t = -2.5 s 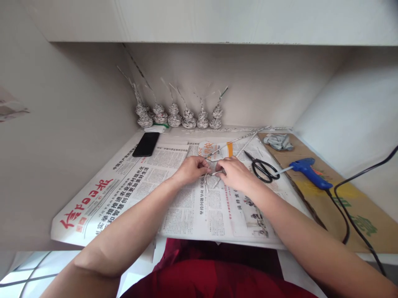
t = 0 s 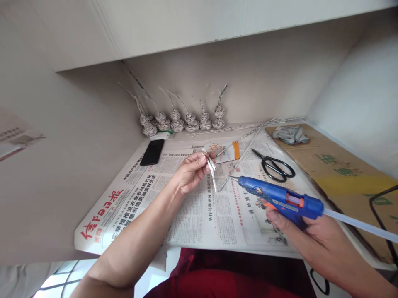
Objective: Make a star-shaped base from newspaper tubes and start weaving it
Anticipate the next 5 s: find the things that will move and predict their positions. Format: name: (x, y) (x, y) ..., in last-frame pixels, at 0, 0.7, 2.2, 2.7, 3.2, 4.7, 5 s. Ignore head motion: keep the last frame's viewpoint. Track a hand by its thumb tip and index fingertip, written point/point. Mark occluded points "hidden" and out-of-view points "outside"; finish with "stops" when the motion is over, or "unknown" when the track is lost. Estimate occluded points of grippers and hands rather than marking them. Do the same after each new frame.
blue hot glue gun: (281, 201) (270, 199) (265, 191) (323, 166) (325, 170) (333, 164) (333, 164)
short newspaper tube: (212, 170) (211, 171) (213, 173) (208, 170) (216, 175) (215, 159) (214, 159)
left hand: (209, 158)/(206, 157) (210, 160)/(207, 159) (210, 162)/(209, 161) (203, 159)/(203, 158) (214, 166)/(212, 165) (218, 162)/(215, 161) (218, 162)/(215, 162)
right hand: (269, 215)/(261, 205) (258, 208)/(254, 198) (256, 210)/(260, 220) (310, 170)/(316, 171) (308, 168)/(311, 171) (223, 165)/(222, 166) (223, 165)/(221, 164)

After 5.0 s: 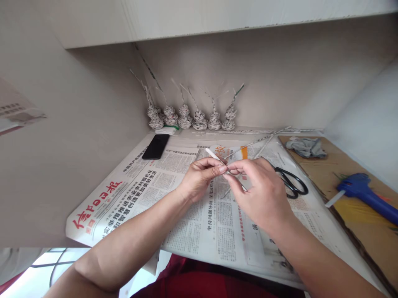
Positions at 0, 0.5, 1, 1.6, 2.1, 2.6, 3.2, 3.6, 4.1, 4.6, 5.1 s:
left hand: (227, 169)/(223, 167) (227, 169)/(223, 167) (225, 166)/(223, 165) (221, 163)/(217, 157) (215, 160)/(213, 153) (217, 160)/(214, 154) (223, 164)/(217, 156) (225, 165)/(218, 157) (221, 163)/(216, 152) (222, 164)/(203, 136) (223, 163)/(218, 156)

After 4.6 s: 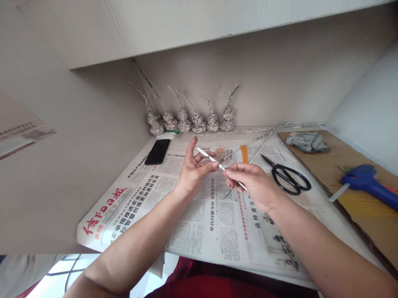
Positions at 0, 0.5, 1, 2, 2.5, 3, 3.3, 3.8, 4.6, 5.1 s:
left hand: (219, 164)/(200, 139) (220, 164)/(216, 157) (222, 166)/(216, 158) (218, 162)/(213, 158) (219, 162)/(216, 158) (220, 162)/(217, 169) (222, 165)/(217, 171) (221, 163)/(219, 169) (223, 165)/(219, 170) (221, 162)/(215, 170)

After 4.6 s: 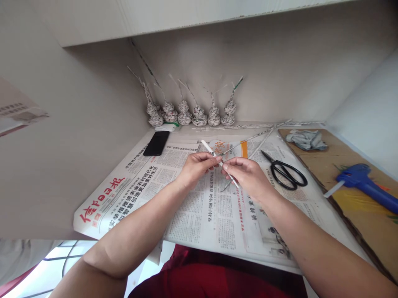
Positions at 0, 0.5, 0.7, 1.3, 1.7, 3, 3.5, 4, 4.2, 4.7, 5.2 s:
short newspaper tube: (220, 163) (219, 164) (222, 166) (223, 167) (222, 167) (220, 160) (220, 163) (219, 166) (219, 164) (218, 171) (222, 180)
star-shaped newspaper tube frame with long ends: (229, 155) (229, 155) (229, 155) (229, 155) (229, 155) (229, 155) (229, 155) (229, 155) (228, 161) (231, 163) (231, 165)
left hand: (224, 158)/(219, 164) (222, 155)/(215, 163) (225, 158)/(217, 165) (225, 159)/(219, 166) (222, 156)/(215, 164) (221, 160)/(221, 160) (221, 164)/(221, 163) (219, 166)/(219, 168) (218, 164)/(217, 166) (219, 170)/(219, 173) (222, 178)/(221, 180)
right hand: (221, 165)/(223, 169) (224, 160)/(224, 167) (220, 165)/(224, 171) (218, 167)/(225, 173) (218, 166)/(225, 176) (227, 161)/(226, 161) (224, 164)/(224, 167) (229, 161)/(229, 168) (231, 160)/(227, 159) (243, 151)/(246, 160) (239, 162)/(242, 165)

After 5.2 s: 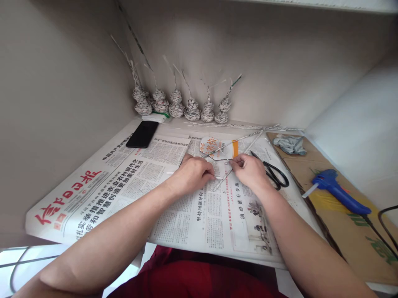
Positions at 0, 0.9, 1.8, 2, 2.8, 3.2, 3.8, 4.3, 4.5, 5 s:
short newspaper tube: (213, 178) (213, 179) (211, 185) (213, 185) (193, 178) (211, 168) (210, 161) (217, 163) (218, 165) (209, 172)
star-shaped newspaper tube frame with long ends: (222, 163) (220, 163) (220, 167) (219, 166) (213, 159) (217, 161) (217, 157) (221, 157) (222, 158) (221, 161)
left hand: (214, 176)/(213, 178) (214, 178)/(212, 180) (211, 174)/(217, 177) (216, 178)/(214, 181) (198, 155)/(198, 157) (220, 168)/(217, 174) (216, 164)/(215, 164) (224, 168)/(224, 164) (224, 167)/(221, 163) (209, 173)/(208, 173)
right hand: (230, 161)/(233, 164) (228, 159)/(228, 161) (223, 177)/(219, 173) (222, 180)/(219, 178) (230, 161)/(216, 157) (228, 162)/(213, 157) (222, 163)/(214, 161) (226, 162)/(220, 167) (227, 161)/(222, 165) (233, 155)/(227, 158)

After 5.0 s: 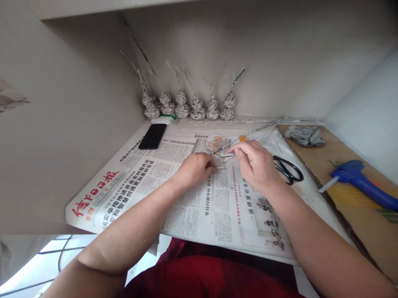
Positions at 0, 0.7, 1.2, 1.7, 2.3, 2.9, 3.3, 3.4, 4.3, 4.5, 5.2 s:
short newspaper tube: (216, 169) (207, 162) (201, 159) (196, 152) (207, 143) (206, 154) (208, 152) (208, 152) (205, 152) (198, 149) (193, 173)
star-shaped newspaper tube frame with long ends: (225, 156) (227, 150) (217, 158) (215, 157) (220, 157) (226, 157) (226, 156) (225, 156) (227, 150) (225, 148) (219, 160)
left hand: (216, 170)/(215, 170) (219, 150)/(215, 153) (198, 137)/(200, 139) (189, 133)/(189, 135) (181, 125)/(173, 116) (218, 158)/(223, 155) (220, 155)/(220, 152) (220, 155)/(219, 153) (216, 155)/(215, 153) (206, 150)/(205, 147) (204, 173)/(204, 167)
right hand: (238, 150)/(231, 154) (231, 155)/(231, 151) (221, 162)/(219, 160) (209, 178)/(210, 177) (222, 166)/(222, 170) (227, 162)/(226, 159) (230, 165)/(226, 161) (230, 165)/(224, 163) (235, 157)/(222, 143) (234, 157)/(221, 144) (222, 175)/(215, 172)

